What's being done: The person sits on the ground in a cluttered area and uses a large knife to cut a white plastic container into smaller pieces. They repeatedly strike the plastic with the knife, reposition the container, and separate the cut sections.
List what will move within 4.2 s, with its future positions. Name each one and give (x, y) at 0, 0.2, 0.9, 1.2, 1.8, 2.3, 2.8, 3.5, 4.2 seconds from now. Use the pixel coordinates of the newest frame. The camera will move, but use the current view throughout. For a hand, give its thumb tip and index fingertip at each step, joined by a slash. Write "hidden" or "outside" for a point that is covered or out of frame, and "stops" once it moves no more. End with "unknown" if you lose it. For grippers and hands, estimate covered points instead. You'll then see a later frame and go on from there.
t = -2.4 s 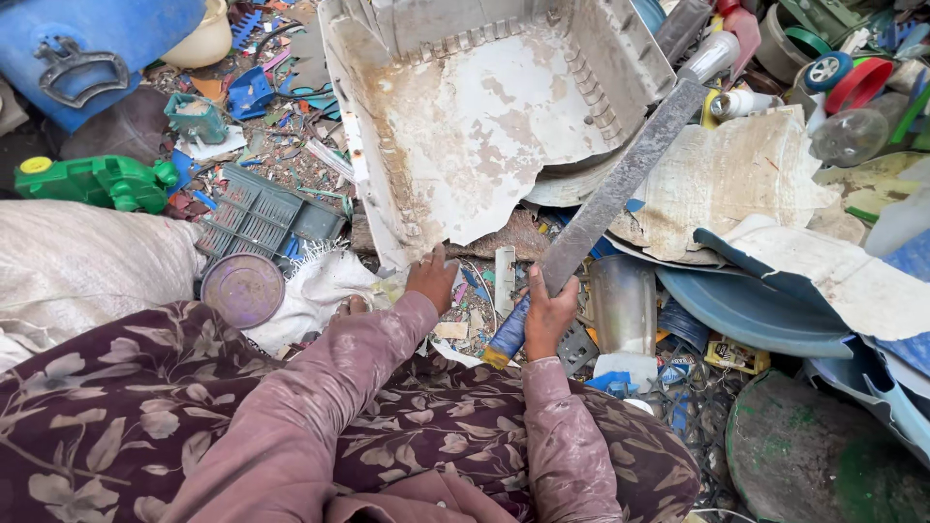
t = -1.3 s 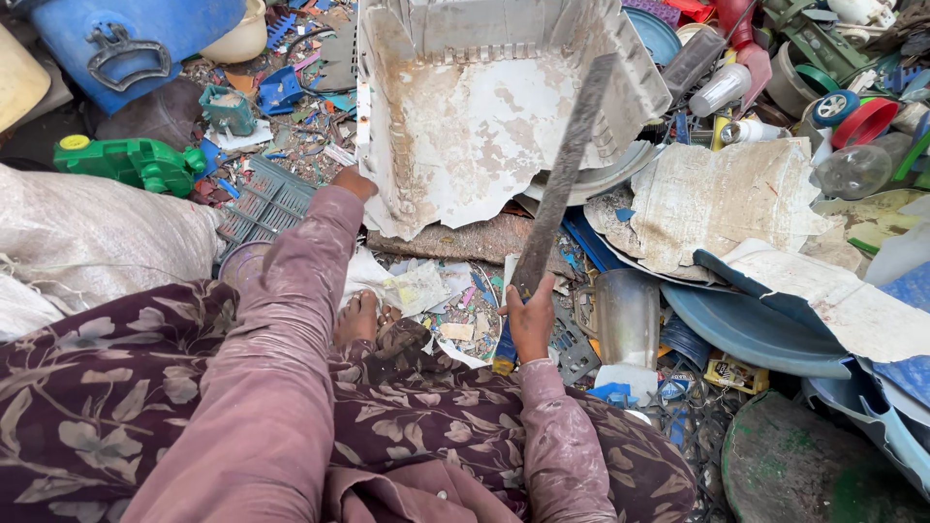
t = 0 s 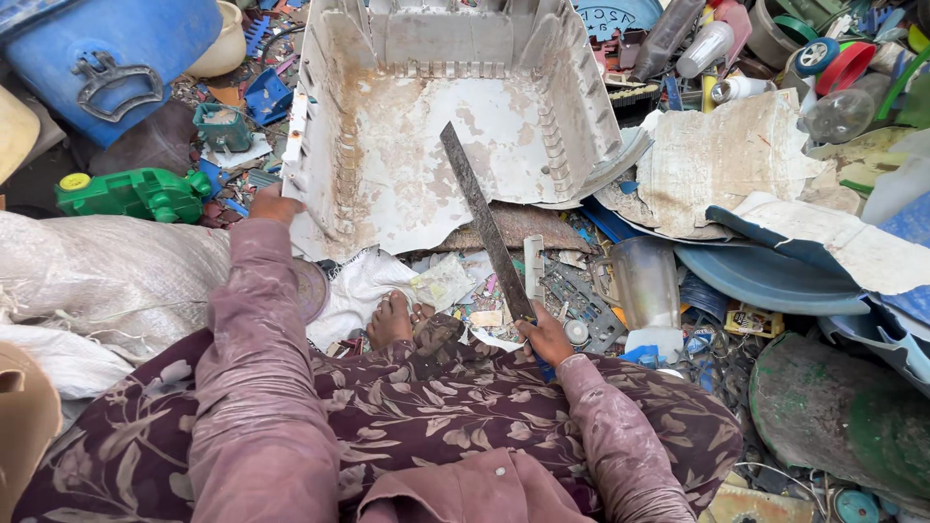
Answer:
large knife with blue handle: (490, 240) (498, 225) (741, 153) (497, 245) (529, 174) (767, 151) (525, 202) (742, 177) (488, 270)
left hand: (308, 203)/(303, 188) (309, 198)/(305, 181) (314, 202)/(315, 189) (320, 206)/(322, 189) (315, 199)/(318, 187) (322, 192)/(325, 183) (322, 192)/(322, 186) (330, 197)/(329, 187) (330, 196)/(330, 184)
right hand: (517, 323)/(520, 304) (521, 310)/(525, 293) (626, 205)/(689, 209) (498, 300)/(510, 272) (523, 270)/(516, 291) (804, 135)/(752, 122) (533, 290)/(535, 306) (809, 164)/(754, 165) (498, 322)/(497, 338)

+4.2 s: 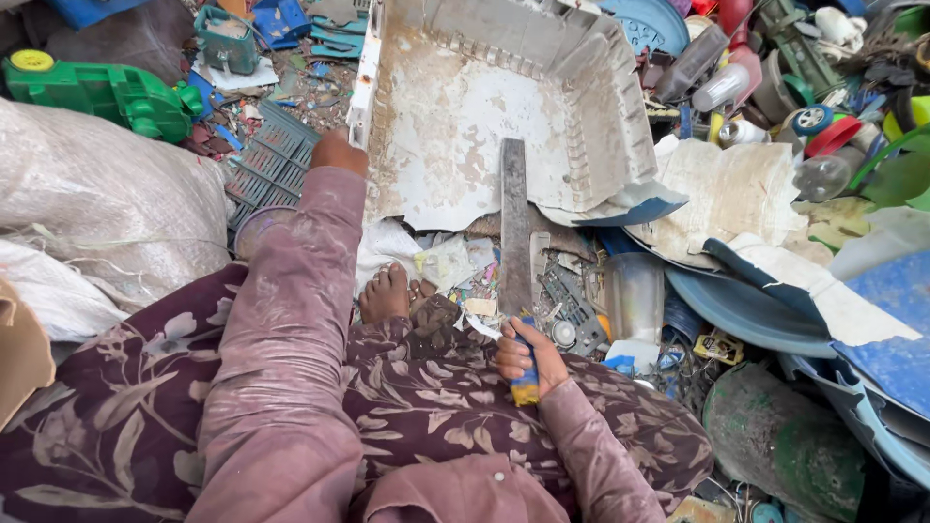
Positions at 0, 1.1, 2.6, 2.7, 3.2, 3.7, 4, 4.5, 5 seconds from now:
large knife with blue handle: (514, 261) (523, 242) (550, 177) (640, 118) (826, 125) (528, 112) (635, 103) (618, 183) (617, 189)
white plastic container: (494, 116) (505, 105) (493, 99) (494, 88) (499, 88) (499, 85) (491, 100) (482, 97) (403, 121)
left hand: (349, 144)/(349, 130) (363, 145)/(360, 137) (373, 149)/(366, 139) (371, 146)/(366, 137) (377, 148)/(368, 138) (375, 147)/(367, 139) (373, 148)/(366, 140) (344, 138)/(350, 125) (246, 136)/(249, 113)
right hand: (515, 315)/(514, 331) (534, 337)/(546, 355) (511, 249)/(509, 265) (552, 230)/(544, 248) (884, 135)/(843, 126) (509, 213)/(514, 228) (547, 227)/(545, 251) (557, 293)/(550, 312) (551, 296)/(546, 313)

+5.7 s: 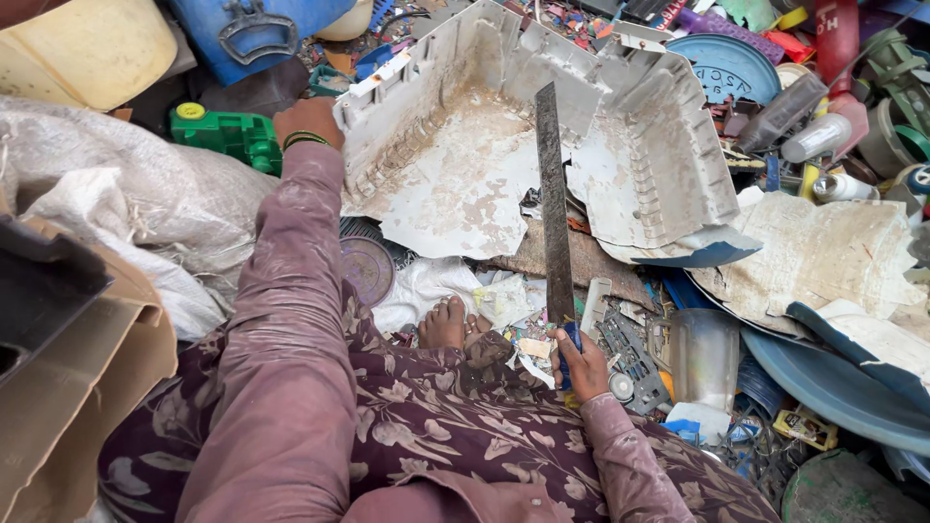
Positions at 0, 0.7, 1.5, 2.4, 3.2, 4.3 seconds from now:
large knife with blue handle: (555, 225) (545, 235) (534, 226) (615, 199) (534, 240) (884, 328)
white plastic container: (465, 145) (460, 140) (501, 152) (479, 168) (478, 152) (485, 149)
left hand: (328, 124)/(335, 115) (325, 126)/(325, 122) (399, 58)/(409, 33) (447, 252)/(441, 268) stops
right hand: (563, 333)/(551, 336) (579, 298)/(585, 291) (555, 347)/(560, 355) (570, 333)/(568, 343) (548, 352)/(555, 367) (822, 297)/(764, 281)

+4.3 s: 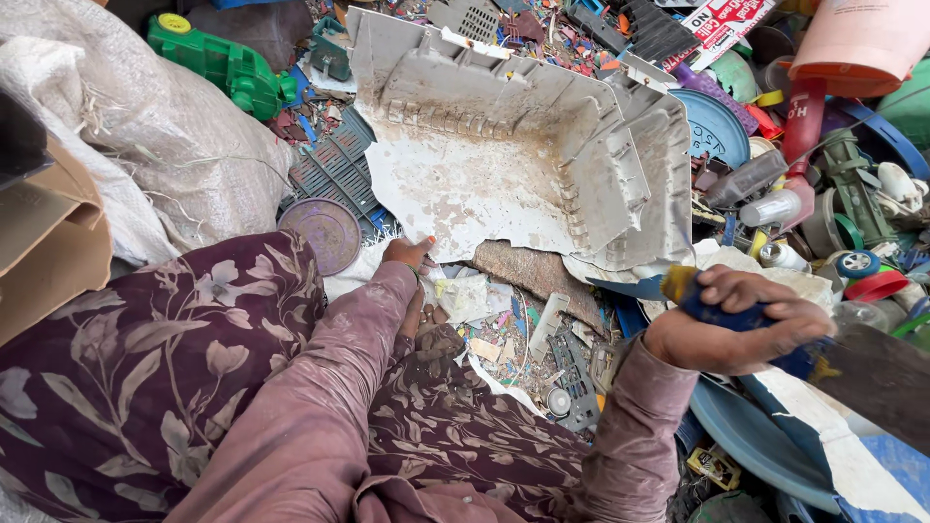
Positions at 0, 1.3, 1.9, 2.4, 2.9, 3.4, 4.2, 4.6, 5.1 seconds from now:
large knife with blue handle: (850, 363) (525, 246) (640, 221) (804, 239) (502, 184) (515, 210) (537, 226) (503, 236) (499, 239)
white plastic container: (487, 145) (491, 153) (478, 148) (487, 148) (478, 141) (503, 165) (511, 170) (497, 190) (503, 194)
left hand: (434, 238)/(426, 255) (437, 240)/(429, 257) (434, 236)/(427, 252) (437, 240)/(430, 260) (436, 242)/(429, 263) (449, 245)/(440, 260) (449, 258)/(431, 273) (470, 293)/(449, 322) (373, 59)/(381, 107)
right hand: (800, 329)/(748, 308) (510, 308)/(513, 317) (552, 347)/(539, 359) (705, 271)/(665, 265) (494, 267)/(501, 277) (490, 299)/(498, 315) (509, 332)/(512, 338) (491, 332)/(493, 342) (486, 340)/(487, 345)

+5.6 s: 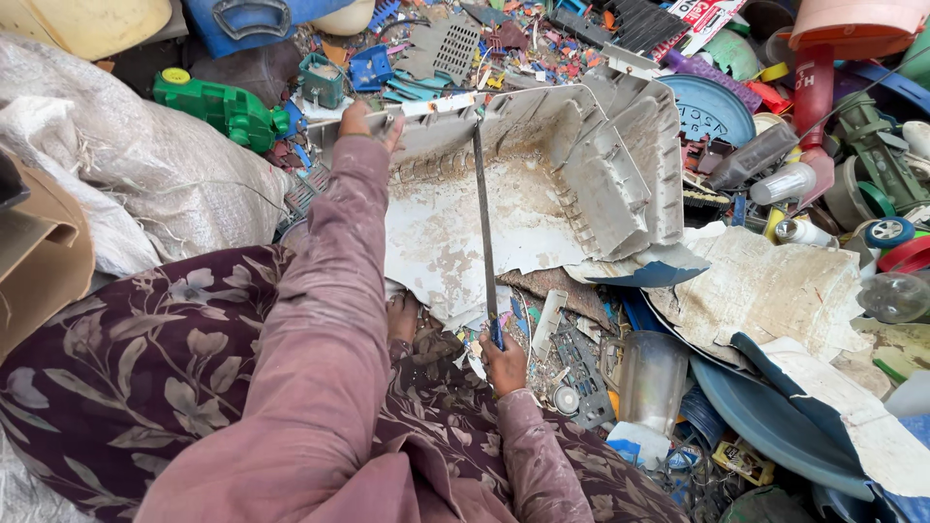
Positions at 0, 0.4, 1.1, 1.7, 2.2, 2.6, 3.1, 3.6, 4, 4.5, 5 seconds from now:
large knife with blue handle: (485, 232) (545, 180) (583, 242) (465, 161) (470, 182) (765, 216) (483, 198) (522, 203) (576, 229) (708, 176) (809, 146)
white plastic container: (487, 189) (487, 48) (442, 170) (436, 172) (443, 168) (432, 165) (427, 169) (473, 146) (515, 154) (489, 168) (487, 154)
left hand: (363, 100)/(379, 105) (409, 62)/(415, 58) (354, 226)/(365, 230) (325, 207)/(282, 205) (352, 207)/(323, 200) (346, 205)/(318, 200) (357, 214)/(334, 202) (414, 178)/(390, 155) (452, 225)/(436, 205) (426, 239)/(411, 226) (432, 228)/(419, 217)
right hand: (483, 335)/(484, 341) (521, 281)/(515, 289) (522, 358)/(513, 365) (492, 275)/(504, 269) (481, 281)/(484, 290) (915, 210)/(870, 182) (502, 305)/(510, 312) (489, 316)/(494, 327) (518, 303)/(511, 311) (605, 294)/(589, 297) (747, 172)/(755, 162)

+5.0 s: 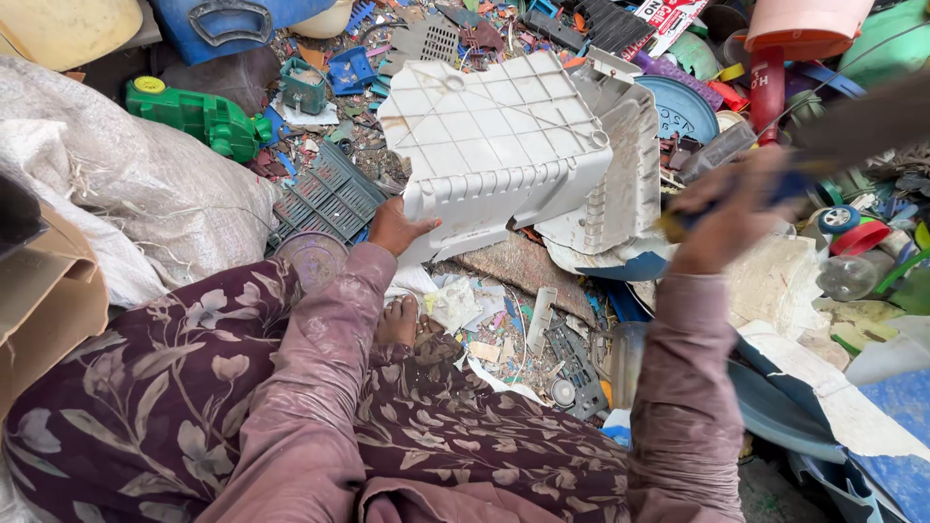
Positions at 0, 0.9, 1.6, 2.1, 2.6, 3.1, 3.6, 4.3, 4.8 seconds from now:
large knife with blue handle: (828, 145) (523, 187) (523, 199) (541, 194) (857, 283) (525, 182) (550, 164) (574, 205) (558, 204)
white plastic container: (491, 148) (470, 153) (487, 124) (510, 128) (508, 126) (501, 139) (513, 115) (481, 129) (505, 131)
left hand: (437, 224)/(421, 213) (411, 203)/(400, 176) (452, 158)/(416, 128) (479, 153)/(443, 121) (470, 156)/(433, 122) (465, 151)/(436, 130) (482, 129)/(447, 93) (413, 201)/(379, 156) (431, 233)/(399, 203)
right hand: (770, 170)/(772, 160) (505, 299)/(503, 312) (502, 308)/(503, 325) (499, 304)/(498, 321) (764, 295)/(717, 283) (543, 289)/(555, 307) (518, 286)/(528, 307) (518, 326)/(512, 344) (537, 324)/(527, 332)

